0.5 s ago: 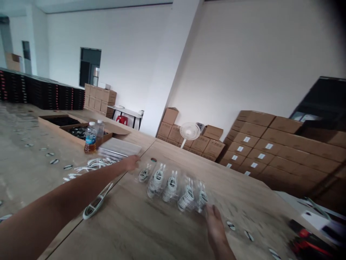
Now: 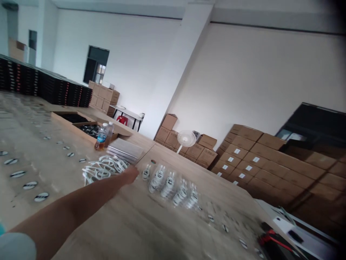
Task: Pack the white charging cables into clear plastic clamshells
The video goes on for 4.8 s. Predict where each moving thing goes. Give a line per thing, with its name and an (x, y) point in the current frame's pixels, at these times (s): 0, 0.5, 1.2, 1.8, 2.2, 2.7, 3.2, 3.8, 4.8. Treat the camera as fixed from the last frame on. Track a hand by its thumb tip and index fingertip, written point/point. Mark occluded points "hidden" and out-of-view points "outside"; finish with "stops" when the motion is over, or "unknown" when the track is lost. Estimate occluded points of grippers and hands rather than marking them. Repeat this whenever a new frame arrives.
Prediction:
coiled white charging cable: (115, 210) (128, 231) (135, 229) (171, 259) (163, 222) (167, 230) (169, 233) (166, 231) (163, 236)
left hand: (133, 178)/(136, 177) (123, 245)/(127, 241) (127, 259)/(133, 252) outside (160, 227)/(160, 233) (165, 224)/(164, 242) (167, 229)/(169, 243) (164, 222)/(156, 235) (166, 226)/(159, 240)

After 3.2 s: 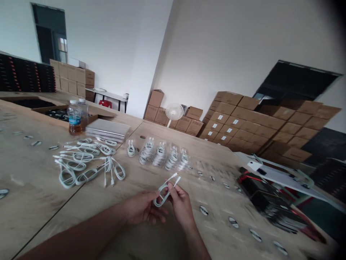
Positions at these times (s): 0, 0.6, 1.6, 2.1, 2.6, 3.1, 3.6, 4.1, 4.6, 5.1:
coiled white charging cable: (164, 194) (161, 192) (159, 197) (161, 192) (195, 193) (197, 204) (165, 205) (166, 214) (176, 195) (172, 197)
clear plastic clamshell with round label: (203, 208) (203, 208) (203, 208) hidden hidden hidden (157, 199) (156, 198) (158, 199) (160, 193)
left hand: (161, 190)/(165, 201) (157, 184)/(151, 198) (160, 188)/(154, 201) (160, 186)/(154, 199) (165, 195)/(163, 201) (156, 185)/(154, 187) (157, 184)/(155, 178) (156, 181)/(160, 180) (155, 181)/(152, 180) (153, 188)/(147, 166)
right hand: (169, 184)/(164, 181) (161, 192)/(157, 194) (163, 190)/(162, 192) (180, 183)/(181, 182) (189, 190)/(188, 192) (197, 203)/(197, 204) (157, 190)/(157, 198) (158, 191)/(155, 200) (167, 191)/(169, 198) (165, 198)/(168, 203)

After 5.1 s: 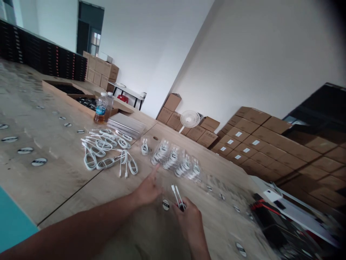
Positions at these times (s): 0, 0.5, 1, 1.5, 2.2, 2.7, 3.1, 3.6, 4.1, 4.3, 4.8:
coiled white charging cable: (181, 204) (176, 216) (174, 215) (175, 211) (165, 206) (157, 204) (160, 192) (167, 202) (165, 206) (165, 205) (162, 206)
clear plastic clamshell with round label: (165, 196) (161, 208) (161, 208) (166, 205) (159, 199) (156, 195) (154, 195) (162, 198) (161, 200) (160, 199) (158, 200)
left hand: (164, 191)/(160, 167) (169, 185)/(166, 187) (169, 184)/(164, 188) (169, 184)/(165, 172) (168, 179)/(163, 179) (161, 176)/(157, 177) (162, 174)/(156, 176) (167, 179)/(161, 173) (168, 185)/(167, 179) (167, 185)/(167, 179) (171, 183)/(167, 181)
right hand: (174, 203)/(176, 208) (170, 199)/(173, 210) (171, 192)/(169, 202) (173, 191)/(172, 201) (162, 184)/(163, 196) (157, 188)/(158, 196) (159, 189)/(158, 192) (174, 189)/(171, 191) (169, 191)/(167, 194) (171, 190)/(167, 197) (168, 191)/(165, 200)

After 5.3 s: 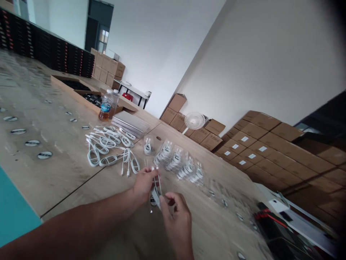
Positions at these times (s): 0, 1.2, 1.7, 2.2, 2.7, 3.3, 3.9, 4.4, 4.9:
coiled white charging cable: (156, 194) (156, 191) (157, 192) (157, 192) (159, 202) (159, 202) (160, 203) (169, 200) (167, 202)
clear plastic clamshell with round label: (155, 191) (157, 190) (157, 191) (157, 191) (159, 201) (159, 201) (160, 201) (168, 200) (167, 202)
left hand: (162, 170)/(158, 172) (159, 167)/(155, 169) (164, 169)/(160, 169) (164, 170)/(158, 173) (169, 180)/(164, 181) (169, 179)/(164, 180) (168, 179)/(165, 182) (174, 188)/(169, 179) (174, 190)/(168, 176)
right hand: (163, 197)/(163, 197) (152, 205)/(154, 199) (167, 194)/(172, 189) (163, 190)/(163, 190) (162, 193)/(166, 205) (162, 192)/(165, 201) (165, 188)/(164, 184) (178, 191)/(173, 192) (177, 191)/(174, 193)

